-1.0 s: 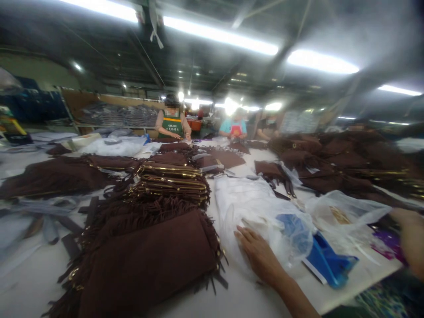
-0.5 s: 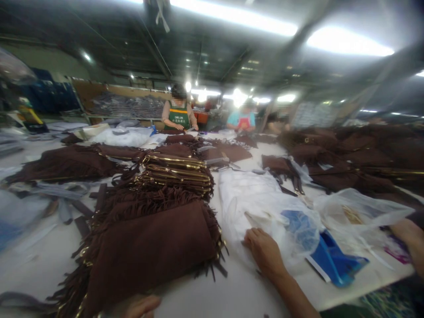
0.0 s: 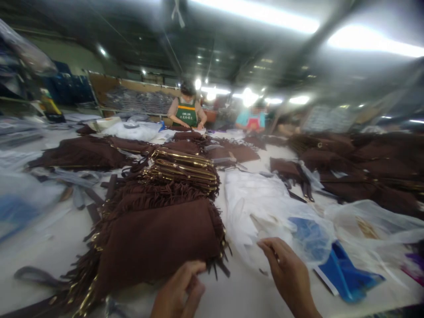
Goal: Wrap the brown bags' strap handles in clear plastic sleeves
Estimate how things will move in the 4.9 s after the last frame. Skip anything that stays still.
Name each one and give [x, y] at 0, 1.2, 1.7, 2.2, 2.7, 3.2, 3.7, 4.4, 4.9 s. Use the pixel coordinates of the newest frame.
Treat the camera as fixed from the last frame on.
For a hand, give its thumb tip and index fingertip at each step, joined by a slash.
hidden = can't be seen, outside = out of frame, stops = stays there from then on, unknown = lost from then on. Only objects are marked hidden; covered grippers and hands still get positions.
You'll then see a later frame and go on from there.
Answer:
brown fringed bag with wrist strap: [159, 243] [159, 243] [159, 243] [159, 243] [152, 246] [132, 256] [132, 253] [135, 253] [136, 253]
clear plastic sleeve: hidden [208, 267] [186, 287] outside outside outside outside outside outside
left hand: [209, 280]/[211, 257] [209, 255]/[207, 267] [191, 285]/[182, 289] outside outside outside outside outside outside
right hand: [261, 246]/[260, 249] [264, 222]/[263, 227] [226, 265]/[226, 253] unknown

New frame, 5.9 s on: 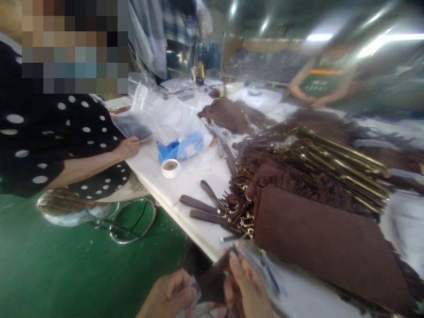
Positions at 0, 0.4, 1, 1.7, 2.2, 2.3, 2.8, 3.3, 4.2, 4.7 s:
clear plastic sleeve: [193, 292] [215, 287] [229, 280] [240, 271] [233, 277] [233, 274] [233, 260] [229, 257] [242, 261] [243, 260]
left hand: [199, 287]/[194, 300] [218, 268]/[221, 286] [233, 251]/[236, 270] [243, 240]/[246, 254] [244, 238]/[244, 253] [244, 237]/[243, 252] [238, 257]/[238, 268] [222, 259]/[219, 273] [246, 258]/[245, 269] [245, 255]/[245, 266]
right hand: [229, 256]/[221, 267] [232, 254]/[227, 263] [246, 253]/[237, 257] [248, 277]/[243, 258] [254, 280]/[241, 260] [252, 274]/[242, 261] [255, 259]/[252, 262] [256, 253]/[245, 233] [258, 254]/[243, 228] [257, 250]/[246, 225]

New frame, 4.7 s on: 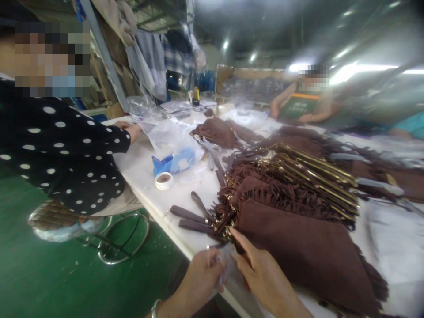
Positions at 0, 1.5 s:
left hand: [227, 260]/[228, 271] [223, 259]/[222, 264]
right hand: [237, 254]/[229, 232] [231, 270]/[228, 275]

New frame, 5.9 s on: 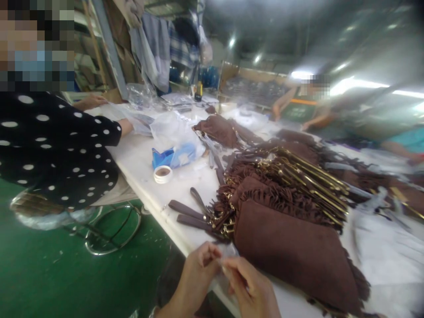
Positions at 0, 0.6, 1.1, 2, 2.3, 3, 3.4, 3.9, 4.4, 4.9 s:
clear plastic sleeve: [224, 263] [222, 264] [224, 263] [221, 284] [221, 285] [217, 289] [218, 288] [218, 289] [220, 284] [216, 289]

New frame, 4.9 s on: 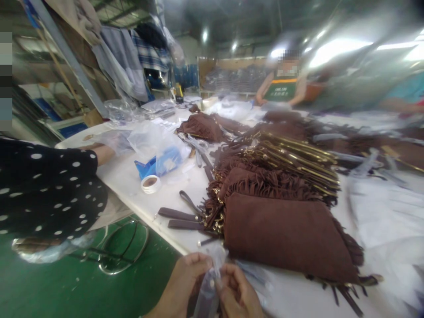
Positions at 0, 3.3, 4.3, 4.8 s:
brown fringed bag with wrist strap: [284, 232] [280, 207] [276, 232] [310, 220]
left hand: [214, 263]/[213, 268] [229, 221]/[229, 220] unknown
right hand: [217, 276]/[216, 275] outside/[416, 198] [286, 257]/[279, 233] outside

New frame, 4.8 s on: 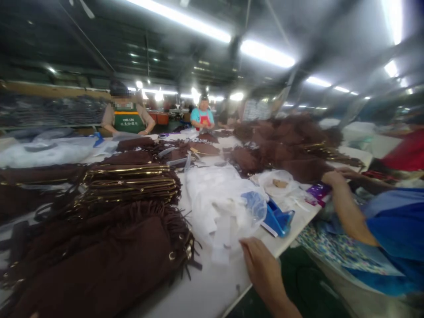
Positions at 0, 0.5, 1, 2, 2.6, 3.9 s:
clear plastic sleeve: [221, 255] [221, 255] [221, 255] [244, 221] [247, 226] outside
large plastic bag of sleeves: [222, 205] [219, 195] stops
right hand: [247, 248]/[239, 244] [224, 232]/[216, 216] [249, 228]/[241, 222] [248, 225]/[246, 230] [253, 234]/[251, 234] unknown

